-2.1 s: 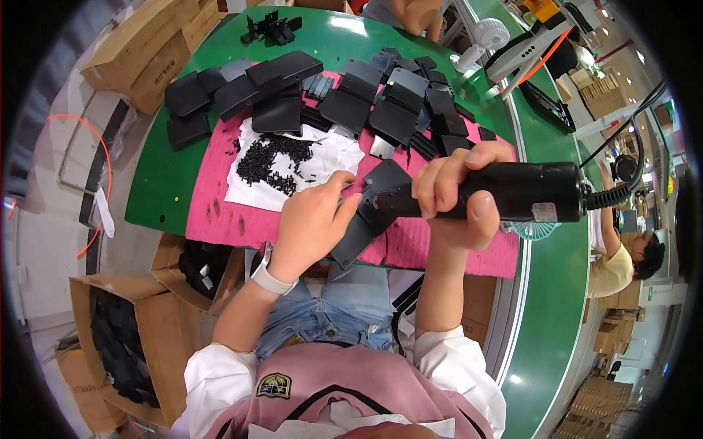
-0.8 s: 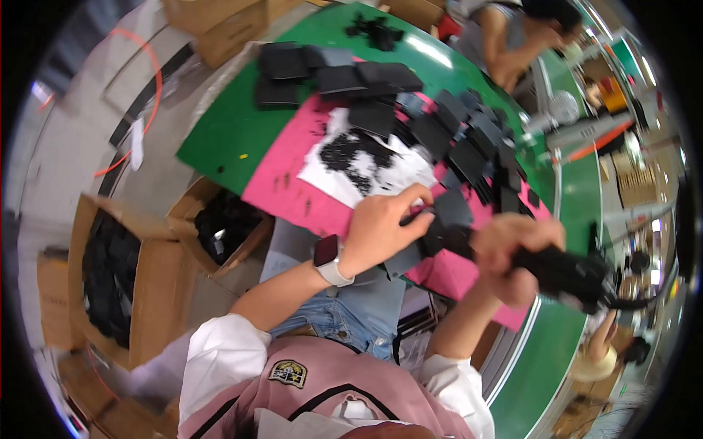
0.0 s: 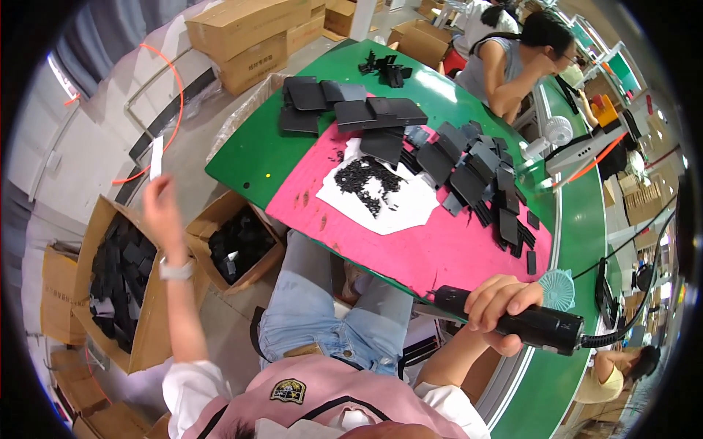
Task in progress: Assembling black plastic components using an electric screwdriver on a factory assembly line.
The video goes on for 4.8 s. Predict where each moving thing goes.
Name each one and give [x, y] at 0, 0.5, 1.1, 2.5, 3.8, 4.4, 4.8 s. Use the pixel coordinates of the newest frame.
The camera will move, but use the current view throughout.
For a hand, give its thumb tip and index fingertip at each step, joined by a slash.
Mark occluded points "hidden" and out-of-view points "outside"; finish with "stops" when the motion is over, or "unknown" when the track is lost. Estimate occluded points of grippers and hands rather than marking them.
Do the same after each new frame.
black electric screwdriver: [509, 318] [512, 359] [506, 361] [565, 233] [540, 219] [531, 217] [520, 198]
black hinged plastic stand: [380, 113] [374, 110] [429, 236] stops
left hand: [169, 190]/[166, 182] [366, 128]/[369, 97] [392, 200]/[391, 182] [400, 193]/[400, 188] [426, 216]/[422, 204] [428, 221]/[417, 206] [427, 220]/[412, 210]
right hand: [499, 347]/[516, 306] [489, 381]/[510, 348] [487, 392]/[493, 361] [579, 243]/[566, 205] [525, 217]/[524, 189] [499, 212]/[510, 192] [477, 194]/[486, 182]

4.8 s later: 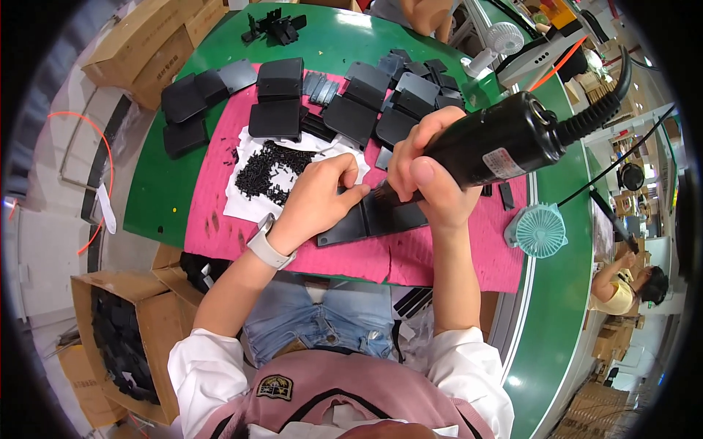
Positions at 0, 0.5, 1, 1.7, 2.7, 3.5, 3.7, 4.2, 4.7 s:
black electric screwdriver: [475, 150] [457, 168] [487, 200] [501, 208] [507, 214] [474, 245] [482, 259] [515, 245] [513, 232]
black hinged plastic stand: [370, 217] [363, 218] [365, 212] [365, 212] [382, 209] [377, 208] [362, 211] hidden hidden
left hand: [365, 189]/[343, 184] [365, 187]/[340, 185] [269, 159]/[264, 153] [348, 216]/[350, 212] [367, 242]/[375, 201] [366, 237]/[376, 201] [361, 240]/[366, 206] [107, 319]/[106, 325] [145, 192]/[136, 181]
right hand: [405, 162]/[419, 135] [390, 160]/[413, 141] [486, 216]/[474, 160] [556, 229]/[530, 172] [467, 248]/[456, 184] [384, 268]/[411, 232] [476, 301]/[482, 260] [545, 278]/[543, 248] [521, 272]/[510, 220]

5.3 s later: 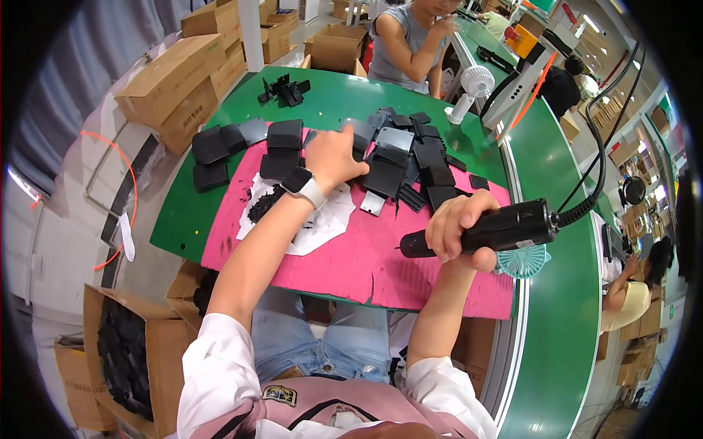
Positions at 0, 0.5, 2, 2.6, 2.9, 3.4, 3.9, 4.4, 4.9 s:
black electric screwdriver: [481, 232] [491, 280] [462, 251] [447, 231] [449, 227] [450, 232] [455, 230] [456, 228] [444, 223]
black hinged plastic stand: [354, 140] [358, 248] stops
left hand: [359, 168]/[346, 143] [340, 277]/[355, 239] [293, 207]/[288, 195] [504, 83]/[499, 32] [508, 82]/[494, 37] [507, 74]/[495, 29] [465, 93]/[453, 72] [324, 172]/[316, 164] [296, 198]/[289, 195]
right hand: [483, 261]/[468, 219] [519, 325]/[505, 300] [457, 302]/[431, 259] [461, 269]/[432, 233] [463, 268]/[432, 230] [457, 281]/[428, 235] [470, 276]/[433, 172] [475, 273]/[432, 177] [482, 268]/[438, 198]

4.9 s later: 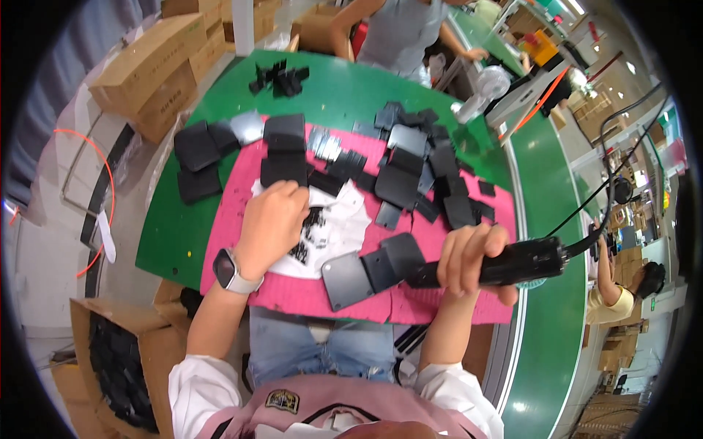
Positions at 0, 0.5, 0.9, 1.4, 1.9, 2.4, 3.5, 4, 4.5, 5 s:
black electric screwdriver: [489, 267] [488, 276] [493, 275] [498, 269] [515, 274] [508, 262] [494, 245] [466, 232] [452, 240] [499, 251]
left hand: [306, 212]/[299, 209] [315, 224]/[312, 213] [315, 212]/[313, 209] [330, 218]/[328, 218] [380, 268]/[382, 264] [379, 274]/[376, 264] [365, 253]/[361, 247] [368, 255]/[368, 247] [367, 254]/[367, 247] [383, 267]/[385, 260]
right hand: [515, 305]/[492, 249] [520, 316]/[499, 277] [523, 316]/[502, 280] [526, 308]/[514, 259] [551, 293]/[548, 254] [518, 274]/[516, 234] [462, 252]/[467, 217] [404, 255]/[413, 225] [388, 260]/[406, 237] [536, 253]/[522, 222]

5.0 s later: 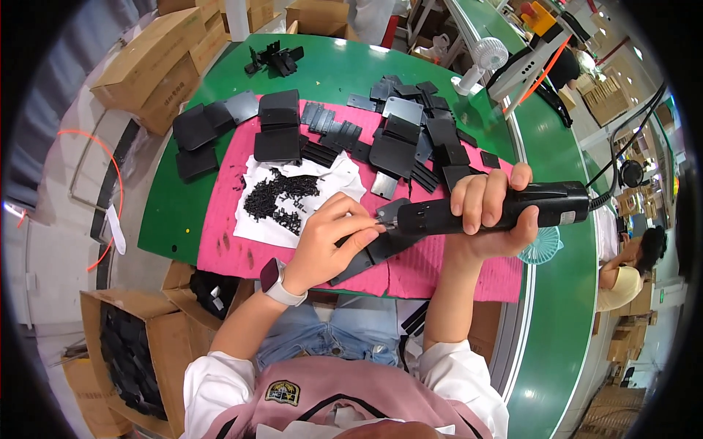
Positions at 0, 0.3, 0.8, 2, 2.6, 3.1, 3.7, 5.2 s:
black electric screwdriver: [497, 211] [492, 212] [478, 210] [469, 252] [505, 294] [493, 331] [492, 290] [491, 305]
black hinged plastic stand: [373, 246] [373, 246] [373, 246] [376, 240] [375, 238] [224, 247] hidden hidden
left hand: [377, 234]/[378, 227] [378, 236]/[378, 226] [369, 238]/[367, 224] [375, 238]/[365, 224] [390, 246]/[375, 211] [255, 279]/[208, 236] [115, 292]/[105, 291] [293, 194]/[285, 185]
right hand: [538, 213]/[519, 178] [537, 218]/[516, 184] [502, 199]/[483, 172] [427, 280]/[434, 237] [504, 327]/[511, 282] [507, 361]/[514, 316] [489, 300]/[495, 262] [484, 343]/[480, 311]

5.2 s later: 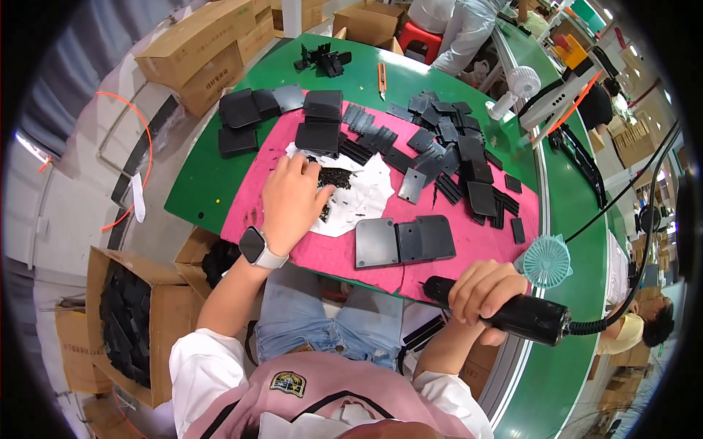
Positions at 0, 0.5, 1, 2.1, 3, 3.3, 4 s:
black electric screwdriver: [498, 308] [499, 295] [512, 261] [519, 232] [493, 201] [491, 211] [514, 266]
left hand: [325, 184]/[320, 175] [324, 176]/[320, 172] [342, 188]/[338, 184] [386, 228]/[381, 224] [400, 227]/[388, 222] [401, 226]/[389, 222] [399, 258]/[389, 244]
right hand: [487, 346]/[487, 313] [482, 334]/[482, 295] [514, 288]/[526, 235] [519, 232]/[513, 193] [440, 206]/[450, 188] [431, 213]/[442, 191] [555, 280]/[549, 241]

